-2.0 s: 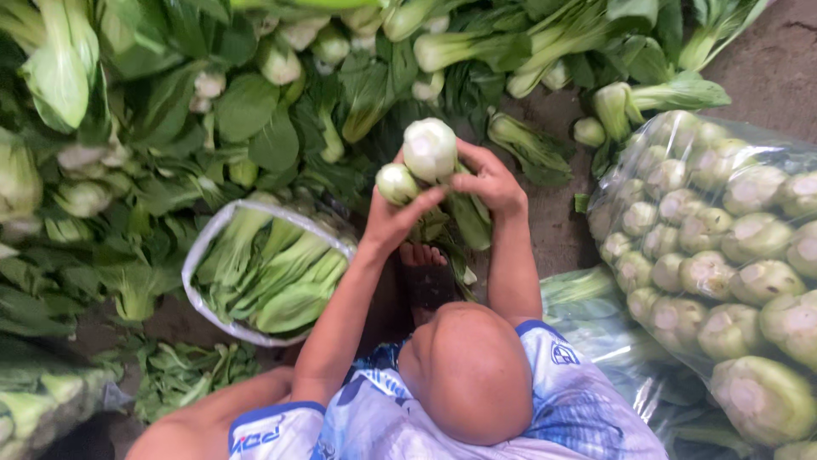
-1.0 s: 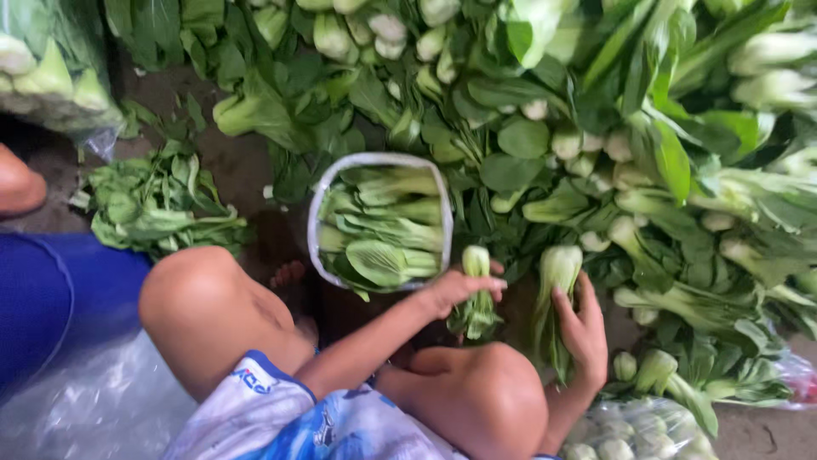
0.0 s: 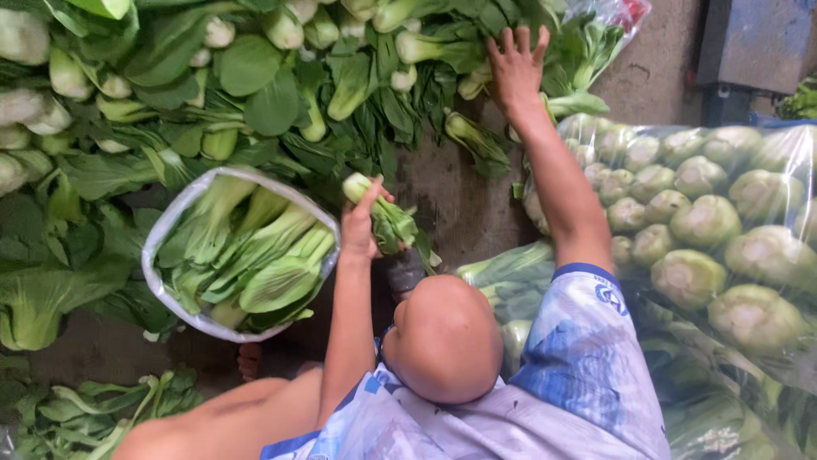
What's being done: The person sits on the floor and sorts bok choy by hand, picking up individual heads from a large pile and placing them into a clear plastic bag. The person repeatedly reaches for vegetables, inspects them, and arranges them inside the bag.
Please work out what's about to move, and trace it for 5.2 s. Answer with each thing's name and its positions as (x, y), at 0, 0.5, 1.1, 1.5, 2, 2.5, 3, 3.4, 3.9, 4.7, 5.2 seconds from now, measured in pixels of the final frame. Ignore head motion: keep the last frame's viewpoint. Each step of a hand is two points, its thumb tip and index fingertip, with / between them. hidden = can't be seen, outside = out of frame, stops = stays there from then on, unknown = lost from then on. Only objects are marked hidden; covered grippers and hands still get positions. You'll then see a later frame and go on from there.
clear plastic bag with rolled rim: (241, 253) (241, 253) (241, 253) (241, 253) (241, 253) (241, 253) (241, 253) (241, 253) (241, 253) (241, 253) (284, 204)
bunch of bok choy: (379, 211) (385, 215) (405, 215) (403, 218) (396, 218) (401, 178) (412, 169) (441, 164) (426, 171) (454, 142) (331, 247)
left hand: (376, 185)/(377, 184) (394, 193)/(383, 169) (397, 216)/(394, 172) (393, 221)/(392, 171) (387, 220)/(383, 170) (421, 217)/(375, 149) (424, 205)/(378, 141) (407, 209)/(380, 149) (425, 220)/(394, 143) (345, 171)/(336, 162) (304, 268)/(313, 269)
right hand: (496, 62)/(490, 22) (434, 158)/(459, 112) (428, 161)/(417, 142) (511, 112)/(542, 84) (567, 86)/(566, 81) (426, 158)/(418, 121) (423, 210)/(432, 110) (521, 184)/(487, 91) (445, 216)/(445, 120) (466, 179)/(454, 87) (376, 256)/(311, 194)

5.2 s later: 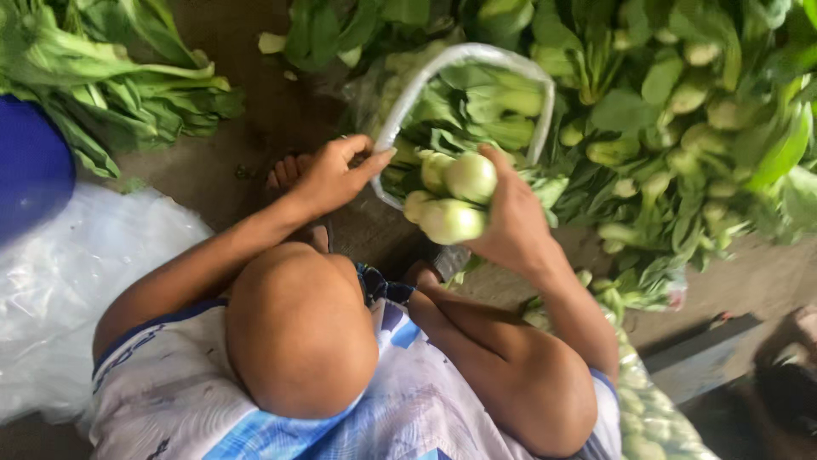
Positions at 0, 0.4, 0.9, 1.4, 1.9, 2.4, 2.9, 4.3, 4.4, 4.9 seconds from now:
clear plastic bag with rolled rim: (462, 121) (457, 131) (455, 132) (447, 141) (446, 140) (434, 135) (429, 125) (447, 132) stops
bunch of bok choy: (457, 194) (415, 182) (452, 170) (449, 117) (456, 124) (460, 111) stops
bunch of bok choy: hidden hidden hidden hidden hidden hidden hidden (610, 132) (607, 137) (618, 155)
left hand: (383, 159)/(376, 164) (387, 174)/(390, 177) (410, 87)/(418, 90) (416, 43)/(409, 55) (394, 42)/(382, 32) (433, 123)/(461, 89) (409, 97)/(431, 49) (420, 159)/(440, 138) (419, 161)/(438, 142) (427, 163)/(444, 144)
right hand: (449, 230)/(486, 146) (413, 219)/(427, 138) (446, 219)/(491, 112) (391, 149)/(428, 69) (380, 124)/(398, 55) (464, 80)/(466, 61) (465, 102)/(485, 89) (600, 139)/(646, 113) (596, 144)/(639, 117) (600, 156)/(639, 140)

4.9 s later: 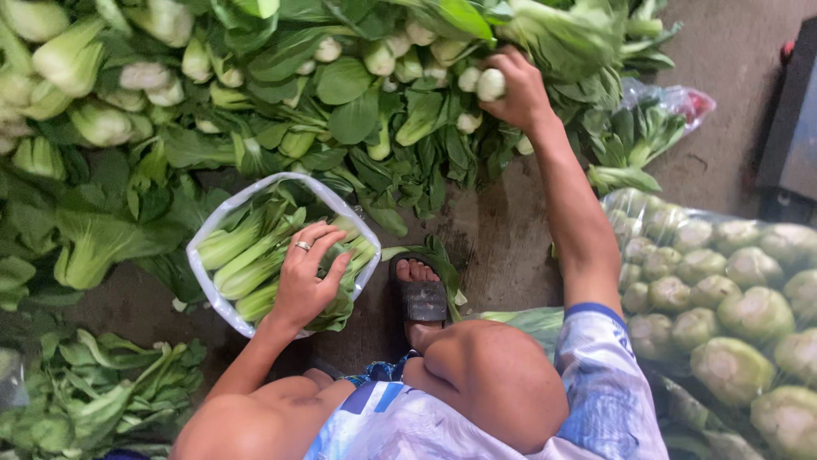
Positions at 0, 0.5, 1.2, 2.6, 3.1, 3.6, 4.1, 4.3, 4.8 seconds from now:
clear plastic bag with rolled rim: (283, 253) (283, 253) (283, 253) (283, 253) (283, 253) (283, 253) (283, 253) (287, 236) (295, 250)
bunch of bok choy: (488, 84) (392, 241) (381, 270) (400, 242) (428, 242) (411, 237) (286, 266) (310, 285) (317, 279)
left hand: (345, 256)/(340, 234) (373, 253)/(363, 206) (409, 293)/(383, 230) (432, 279)/(375, 215) (429, 300)/(395, 213) (443, 287)/(380, 206) (297, 306)/(321, 234) (336, 295)/(354, 259) (347, 284)/(346, 231)
right hand: (480, 99)/(482, 63) (381, 266)/(379, 207) (430, 148)/(410, 113) (423, 287)/(433, 188) (444, 274)/(431, 188) (432, 286)/(424, 185) (376, 220)/(383, 190) (373, 232)/(383, 229) (382, 233)/(384, 226)

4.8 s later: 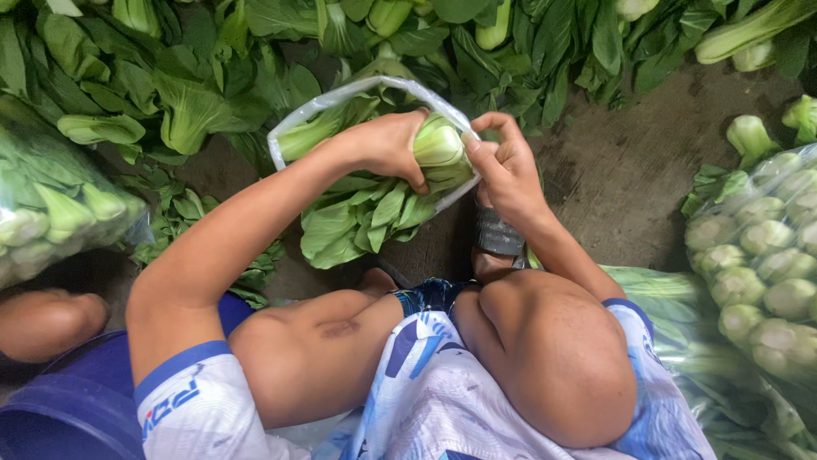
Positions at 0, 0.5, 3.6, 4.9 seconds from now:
left hand: (423, 191)/(431, 131) (441, 201)/(412, 120) (531, 176)/(516, 153) (517, 200)/(506, 149)
right hand: (471, 142)/(475, 133) (455, 159)/(461, 146) (768, 116)/outside (632, 178)/(654, 131)

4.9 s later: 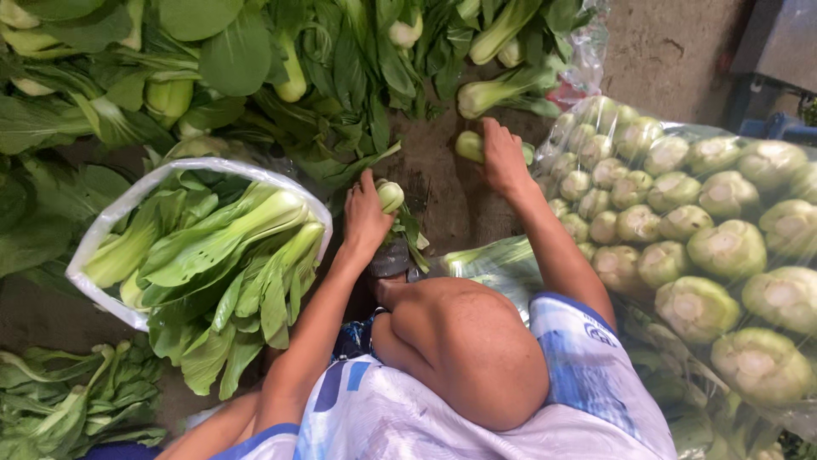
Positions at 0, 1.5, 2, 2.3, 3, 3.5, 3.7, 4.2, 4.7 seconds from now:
clear plastic bag with rolled rim: (204, 248) (204, 248) (204, 248) (204, 248) (245, 231) (234, 231) (228, 222) (233, 217) (237, 209)
bunch of bok choy: (394, 211) (418, 163) (420, 165) (318, 224) (205, 179) (216, 182) (217, 171) (206, 163) (213, 175)
left hand: (396, 211)/(368, 169) (440, 171)/(391, 133) (499, 203)/(390, 111) (450, 219)/(305, 77) (276, 204)/(172, 113) (285, 206)/(232, 147) (288, 191)/(223, 142) (272, 163)/(215, 110) (295, 160)/(229, 94)
right hand: (480, 160)/(480, 118) (440, 160)/(442, 116) (529, 145)/(495, 73) (536, 192)/(491, 57) (253, 121)/(246, 120) (223, 115)/(262, 108) (220, 103)/(260, 99) (223, 101)/(258, 91) (233, 93)/(259, 85)

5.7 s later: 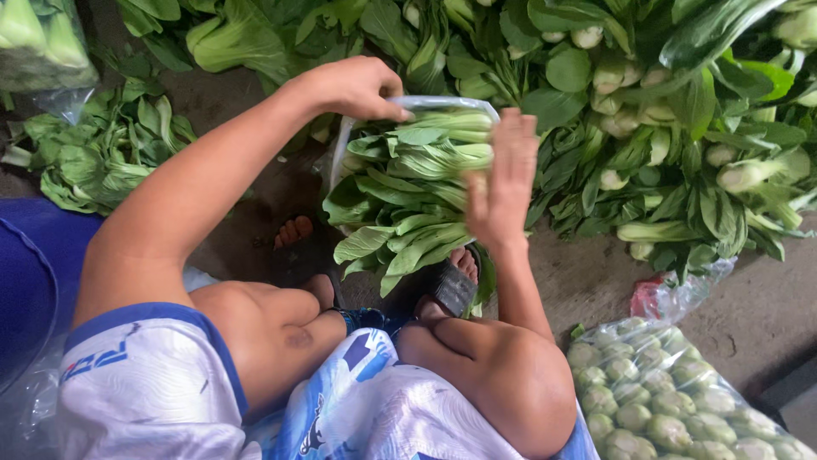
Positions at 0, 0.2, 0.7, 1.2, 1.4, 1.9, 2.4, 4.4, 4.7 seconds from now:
clear plastic bag with rolled rim: (415, 172) (417, 164) (421, 168) (429, 160) (432, 162) (419, 167) (409, 163) (418, 174) (418, 174)
left hand: (401, 115)/(387, 105) (403, 98)/(388, 89) (322, 132)/(317, 123) (354, 216)/(358, 209) (362, 216)/(368, 209) (354, 219)/(352, 219) (399, 246)/(406, 222) (456, 290)/(472, 274) (518, 250)/(523, 234)
right hand: (466, 170)/(495, 120) (387, 191)/(406, 134) (438, 242)/(431, 194) (415, 241)/(382, 228) (412, 238)/(383, 221) (407, 227)/(375, 205) (471, 206)/(480, 204) unknown

